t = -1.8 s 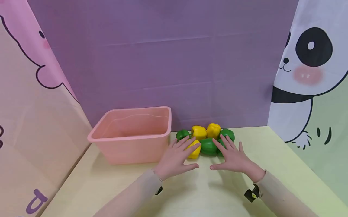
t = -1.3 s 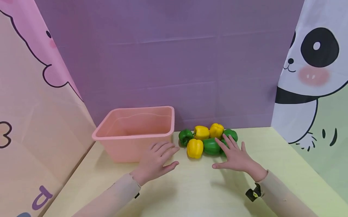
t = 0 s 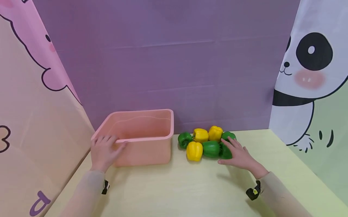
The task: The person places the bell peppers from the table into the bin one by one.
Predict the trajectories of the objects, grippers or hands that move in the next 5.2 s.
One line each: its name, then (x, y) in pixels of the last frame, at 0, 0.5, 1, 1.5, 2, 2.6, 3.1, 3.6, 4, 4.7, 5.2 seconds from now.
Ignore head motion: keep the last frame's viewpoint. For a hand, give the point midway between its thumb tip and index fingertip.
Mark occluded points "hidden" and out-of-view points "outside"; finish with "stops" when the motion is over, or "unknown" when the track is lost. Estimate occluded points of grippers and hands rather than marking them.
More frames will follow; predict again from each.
right hand: (214, 149) (217, 148) (216, 148) (216, 146) (218, 147) (219, 150) (220, 150) (220, 149) (220, 148) (222, 145) (222, 145)

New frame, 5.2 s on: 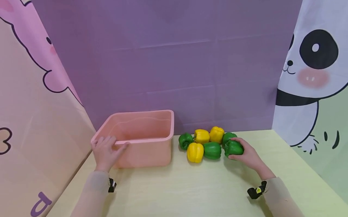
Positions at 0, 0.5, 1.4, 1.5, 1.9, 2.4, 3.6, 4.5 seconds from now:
green bell pepper: (234, 149) (234, 150) (232, 145) (231, 145) (228, 142) (225, 139) (213, 130) (204, 119)
right hand: (223, 146) (223, 146) (221, 143) (220, 142) (217, 140) (215, 137) (202, 128) (194, 118)

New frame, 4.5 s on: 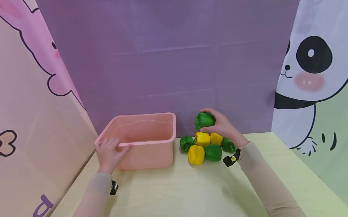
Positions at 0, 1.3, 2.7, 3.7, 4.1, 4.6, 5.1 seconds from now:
green bell pepper: (205, 122) (189, 116) (168, 123) (161, 128) (161, 130) (159, 130) (156, 131)
right hand: (195, 120) (179, 116) (159, 123) (152, 128) (151, 129) (150, 128) (147, 130)

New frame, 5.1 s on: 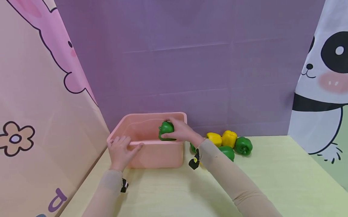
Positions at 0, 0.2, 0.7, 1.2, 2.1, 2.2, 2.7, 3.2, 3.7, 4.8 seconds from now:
green bell pepper: (167, 131) (166, 132) (166, 134) (165, 133) (160, 135) (160, 136) (160, 137) (160, 138) (160, 139) hidden
right hand: (158, 129) (158, 130) (158, 132) (157, 131) (151, 135) (152, 135) (153, 138) (154, 140) (152, 139) (153, 143)

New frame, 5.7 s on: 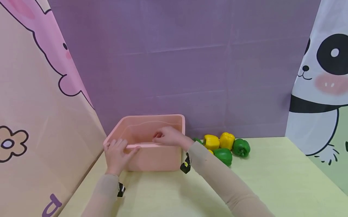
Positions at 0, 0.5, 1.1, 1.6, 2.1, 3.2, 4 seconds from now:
right hand: (149, 139) (163, 133) (191, 138) (204, 143) (215, 145) (213, 152) (213, 152)

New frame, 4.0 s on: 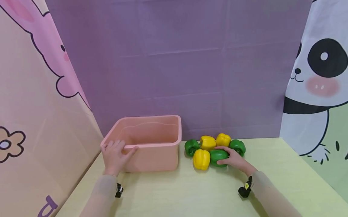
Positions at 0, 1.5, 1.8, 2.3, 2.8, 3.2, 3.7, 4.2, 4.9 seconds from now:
green bell pepper: (219, 158) (221, 150) (221, 149) (217, 145) (215, 143) (211, 142) (208, 140) (207, 136) (204, 134)
right hand: (210, 153) (212, 145) (212, 144) (209, 140) (207, 138) (203, 137) (199, 135) (198, 132) (195, 130)

